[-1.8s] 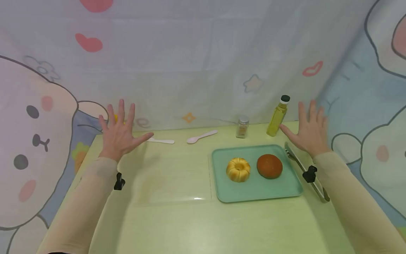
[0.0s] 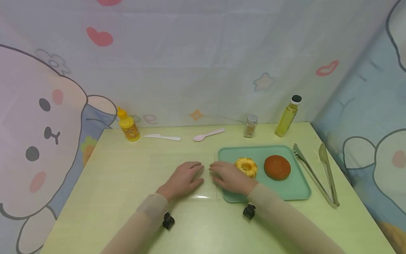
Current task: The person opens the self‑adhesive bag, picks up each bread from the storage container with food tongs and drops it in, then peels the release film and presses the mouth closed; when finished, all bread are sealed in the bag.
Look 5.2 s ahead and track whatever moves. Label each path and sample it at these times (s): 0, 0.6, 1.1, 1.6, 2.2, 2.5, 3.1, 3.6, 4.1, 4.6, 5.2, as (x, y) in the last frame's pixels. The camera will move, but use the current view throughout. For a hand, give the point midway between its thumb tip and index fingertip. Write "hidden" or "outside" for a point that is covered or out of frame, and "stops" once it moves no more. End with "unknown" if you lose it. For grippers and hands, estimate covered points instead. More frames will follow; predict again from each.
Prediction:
left hand: (202, 170) (205, 168) (204, 168) (200, 163) (195, 170) (194, 168) (193, 162) stops
right hand: (209, 171) (210, 175) (210, 175) (210, 174) (210, 174) (208, 173) (207, 176) (206, 178) (206, 176) (208, 169) (239, 155)

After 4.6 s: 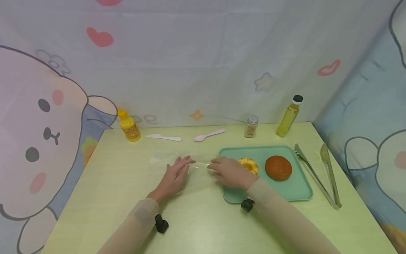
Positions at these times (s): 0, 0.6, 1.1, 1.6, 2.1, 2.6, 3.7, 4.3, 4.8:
metal food tongs: (323, 175) (323, 175) (323, 175) (323, 175) (322, 175) (321, 174) (314, 163) (306, 179) (304, 179)
right hand: (209, 169) (240, 156) (262, 158) (293, 162) (317, 175) (318, 175) (314, 166) (308, 178) (306, 178)

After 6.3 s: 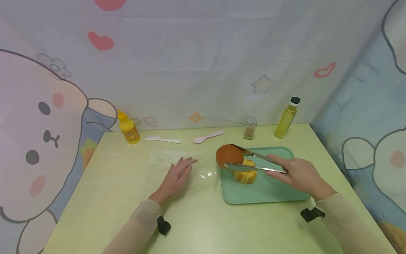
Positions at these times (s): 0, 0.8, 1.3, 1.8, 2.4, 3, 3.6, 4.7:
metal food tongs: (257, 163) (235, 168) (226, 167) (226, 162) (228, 161) (230, 158) (228, 161) (211, 169)
round brown bun: (230, 157) (209, 169) (204, 168) (205, 165) (204, 164) (206, 161) (205, 165) (197, 173)
right hand: (262, 164) (240, 168) (232, 166) (232, 162) (232, 161) (235, 157) (234, 160) (219, 166)

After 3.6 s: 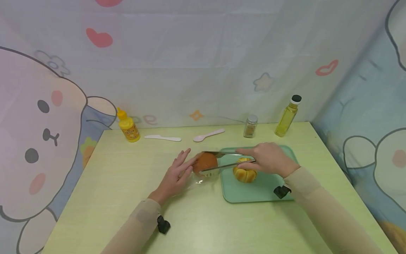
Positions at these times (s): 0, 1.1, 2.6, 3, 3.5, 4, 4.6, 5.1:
metal food tongs: (228, 159) (211, 168) (205, 168) (210, 166) (227, 161) (253, 161) (271, 171) (269, 172)
round brown bun: (205, 164) (197, 172) hidden (191, 172) (191, 176) stops
left hand: (193, 161) (200, 162) (204, 162) (198, 158) stops
right hand: (234, 159) (219, 165) (211, 166) (216, 165) (235, 161) (259, 161) (275, 170) (273, 172)

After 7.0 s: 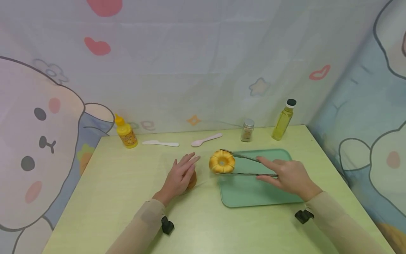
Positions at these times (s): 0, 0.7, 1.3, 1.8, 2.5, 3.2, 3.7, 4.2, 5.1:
metal food tongs: (248, 167) (241, 168) (235, 170) (228, 166) (221, 169) (235, 169) (261, 165) (294, 159) (321, 171)
yellow pumpkin-shaped bread: (222, 162) (217, 166) (212, 170) (208, 164) (205, 167) (204, 173) stops
right hand: (253, 167) (245, 167) (240, 169) (234, 166) (228, 169) (239, 169) (265, 166) (298, 164) (320, 176)

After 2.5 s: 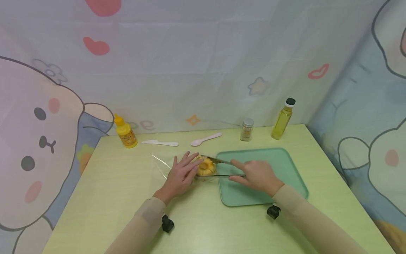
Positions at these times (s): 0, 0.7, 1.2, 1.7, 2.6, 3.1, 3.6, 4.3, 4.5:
metal food tongs: (220, 169) (234, 168) (260, 164) (293, 158) (320, 170) (317, 172) (319, 176) stops
left hand: (200, 161) (197, 161) (197, 160) (197, 160) (198, 161) (198, 161) (197, 160) (201, 152) (206, 151)
right hand: (228, 168) (239, 168) (264, 165) (297, 163) (320, 175) (317, 176) (318, 169) (250, 170) (233, 173)

